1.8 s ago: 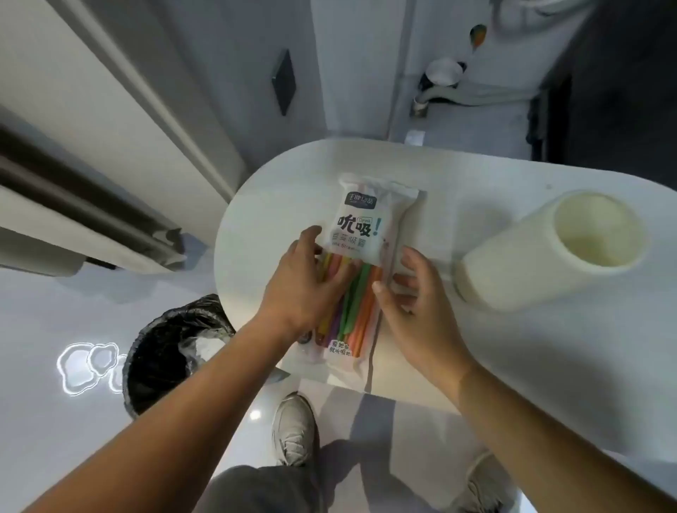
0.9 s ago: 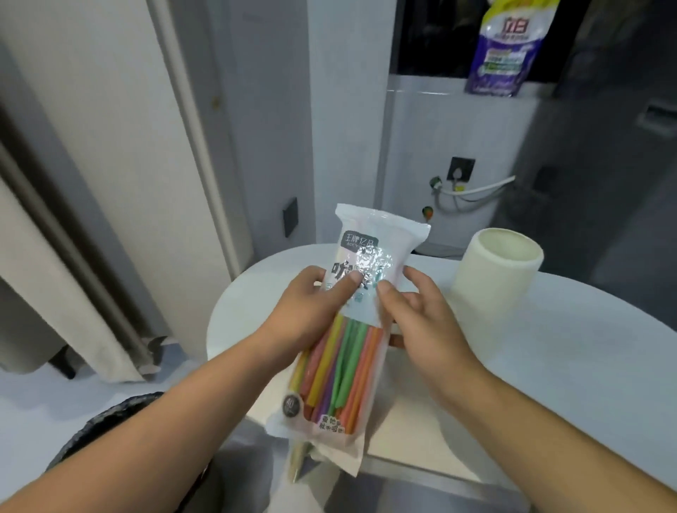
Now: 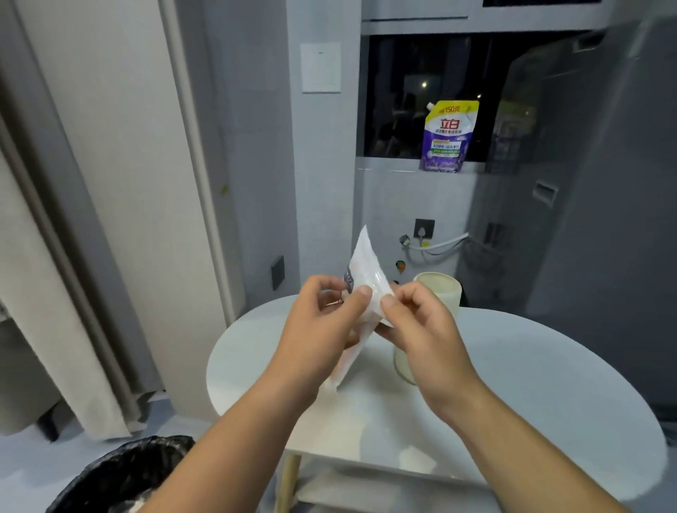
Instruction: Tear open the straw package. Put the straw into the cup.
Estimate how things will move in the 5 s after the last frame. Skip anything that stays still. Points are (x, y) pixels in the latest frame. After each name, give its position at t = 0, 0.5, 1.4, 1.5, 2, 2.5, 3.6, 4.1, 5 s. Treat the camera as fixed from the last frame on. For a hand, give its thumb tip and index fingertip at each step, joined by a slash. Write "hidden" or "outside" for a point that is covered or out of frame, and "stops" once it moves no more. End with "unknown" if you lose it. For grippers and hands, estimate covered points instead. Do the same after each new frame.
plastic straw package: (362, 307) (361, 313) (362, 329) (360, 328) (356, 325) (357, 333) (309, 310) (316, 255) (288, 280)
left hand: (372, 289)/(354, 294) (375, 313)/(359, 325) (365, 328)/(366, 340) (365, 323)/(366, 342) (349, 322)/(359, 339) (345, 317)/(353, 335) (308, 278)/(346, 287) (376, 266)/(344, 250) (336, 269)/(322, 265)
right hand: (381, 295)/(384, 315) (377, 296)/(372, 309) (372, 316)/(359, 323) (370, 317)/(356, 322) (362, 322)/(352, 337) (360, 311)/(371, 325) (381, 316)/(368, 309) (442, 313)/(401, 311) (408, 313)/(401, 322)

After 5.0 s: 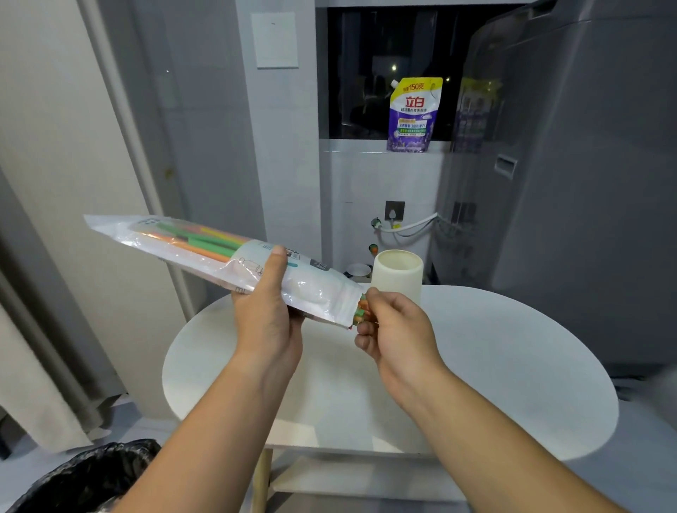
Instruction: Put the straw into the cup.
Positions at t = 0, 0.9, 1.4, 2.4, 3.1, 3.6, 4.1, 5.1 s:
plastic straw package: (235, 264) (234, 288) (246, 289) (215, 290) (231, 291) (245, 295) (246, 296) (252, 297)
bunch of mostly pink straws: hidden (349, 284) (361, 286) (421, 248) (477, 219) (492, 226) (492, 228) (416, 254)
left hand: (288, 249)/(276, 247) (271, 258)/(266, 260) (282, 260)/(279, 263) (250, 254)/(255, 257) (267, 259)/(270, 260) (282, 262)/(281, 264) (283, 263)/(280, 264) (288, 267)/(285, 265)
right hand: (368, 292)/(361, 302) (392, 276)/(387, 275) (378, 274)/(380, 274) (480, 222)/(478, 230) (544, 188)/(546, 197) (554, 199)/(556, 207) (548, 190)/(555, 199) (416, 214)/(423, 220)

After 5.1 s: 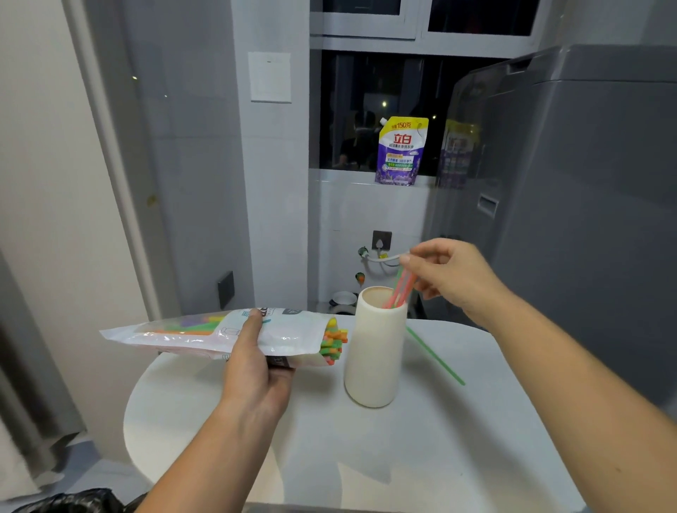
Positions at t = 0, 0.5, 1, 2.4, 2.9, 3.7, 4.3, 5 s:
plastic straw package: (227, 334) (244, 347) (249, 347) (233, 350) (229, 344) (208, 336) (219, 343) (222, 348)
single green straw: (427, 349) (427, 349) (422, 334) (398, 293) (398, 295) (398, 295) (398, 295) hidden
bunch of thin yellow, orange, green and red straws: hidden hidden hidden hidden hidden (341, 340) (344, 340) (384, 316)
left hand: (267, 304)/(265, 300) (282, 319)/(281, 315) (281, 323)/(278, 319) (273, 321)/(270, 321) (266, 310)/(275, 311) (253, 306)/(250, 301) (258, 307)/(265, 305) (259, 314)/(263, 312)
right hand: (400, 254)/(407, 259) (426, 330)/(434, 345) (417, 341)/(425, 349) (418, 250)/(413, 258) (400, 287)/(400, 324) (374, 314)/(365, 339) (356, 316)/(354, 335) (409, 270)/(368, 275)

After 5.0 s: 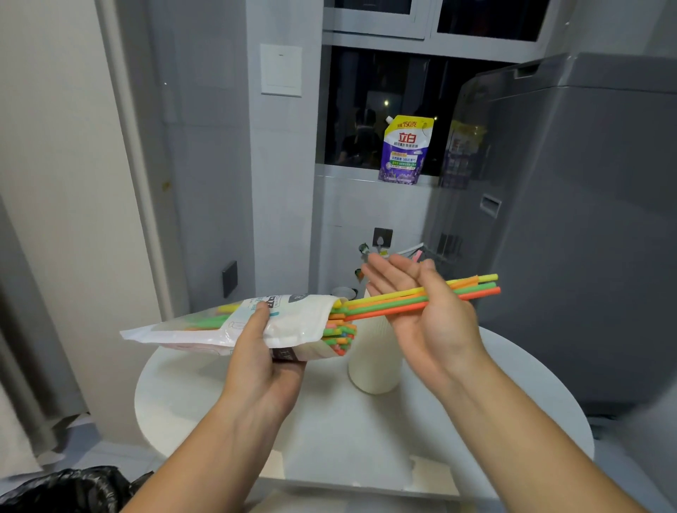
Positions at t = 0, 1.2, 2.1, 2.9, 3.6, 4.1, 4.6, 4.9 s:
plastic straw package: (238, 328) (239, 327) (241, 326) (225, 280) (213, 310) (215, 316) (217, 318) (224, 319)
bunch of thin yellow, orange, green and red straws: (397, 301) (419, 234) (400, 276) stops
bunch of green and orange straws with a thick yellow one: hidden hidden hidden hidden (344, 322) (348, 314) (352, 312) (356, 315)
left hand: (274, 297)/(277, 296) (278, 299)/(276, 296) (278, 298)/(275, 294) (293, 279)/(267, 267) (267, 288)/(256, 283) (267, 290)/(258, 284) (267, 292)/(257, 287) (272, 294)/(264, 288)
right hand: (421, 260)/(381, 263) (415, 195)/(397, 221) (405, 197)/(427, 192) (373, 306)/(336, 308) (378, 298)/(341, 327) (376, 291)/(369, 320) (383, 286)/(379, 309) (370, 293)/(371, 313)

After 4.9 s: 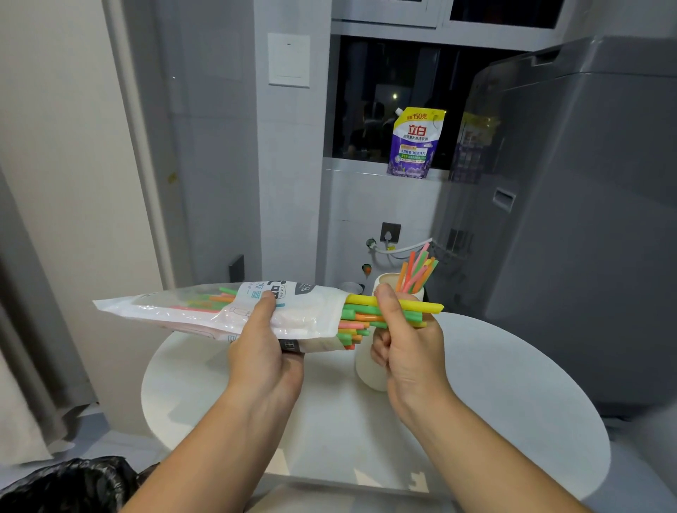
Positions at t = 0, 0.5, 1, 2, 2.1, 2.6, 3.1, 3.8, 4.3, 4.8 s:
plastic straw package: (230, 313) (243, 316) (236, 318) (232, 317) (231, 317) (233, 316) (225, 318) (221, 319) (238, 319) (227, 319)
bunch of green and orange straws with a thick yellow one: (365, 311) (369, 314) (371, 302) (368, 302) (368, 301) (367, 302) (374, 295) (408, 290) (380, 301) (421, 279)
left hand: (278, 288)/(271, 282) (288, 292)/(284, 287) (280, 291)/(281, 287) (275, 288)/(277, 283) (275, 289)/(275, 283) (278, 290)/(277, 282) (272, 291)/(267, 286) (269, 292)/(269, 288) (282, 291)/(284, 288) (275, 294)/(273, 290)
right hand: (379, 289)/(380, 309) (388, 282)/(364, 279) (420, 267)/(376, 280) (366, 287)/(371, 290) (369, 286)/(374, 289) (376, 282)/(373, 289) (400, 269)/(391, 276) (439, 260)/(425, 270) (409, 273)/(393, 281) (447, 244)/(431, 253)

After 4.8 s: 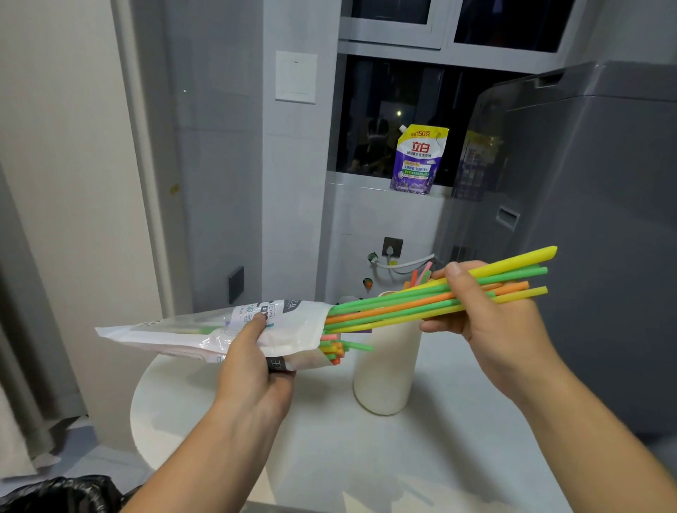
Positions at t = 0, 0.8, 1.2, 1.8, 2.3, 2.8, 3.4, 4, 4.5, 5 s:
plastic straw package: (222, 335) (213, 337) (208, 337) (244, 343) (245, 342) (241, 340) (242, 340) (242, 340) (241, 338) (223, 322)
bunch of green and orange straws with a thick yellow one: (423, 300) (479, 286) (520, 272) (539, 205) (487, 214) (457, 231) (436, 264) (415, 286) (405, 291) (405, 291)
bunch of pink, purple and green straws: hidden (332, 325) (330, 325) (361, 346) (363, 348) (360, 349) (362, 350) (362, 351) (361, 348) (353, 333)
left hand: (272, 311)/(271, 306) (261, 314)/(261, 309) (257, 313)/(257, 308) (295, 323)/(297, 318) (295, 321)/(298, 318) (290, 321)/(293, 317) (290, 321)/(293, 316) (287, 321)/(292, 316) (288, 319)/(296, 316) (272, 296)/(270, 294)
right hand: (450, 265)/(434, 274) (522, 246)/(503, 259) (561, 233)/(546, 247) (535, 162)/(533, 180) (464, 176)/(467, 182) (442, 192)/(449, 205) (421, 226)/(429, 239) (396, 239)/(411, 243) (398, 250)/(395, 251) (374, 297)/(367, 328)

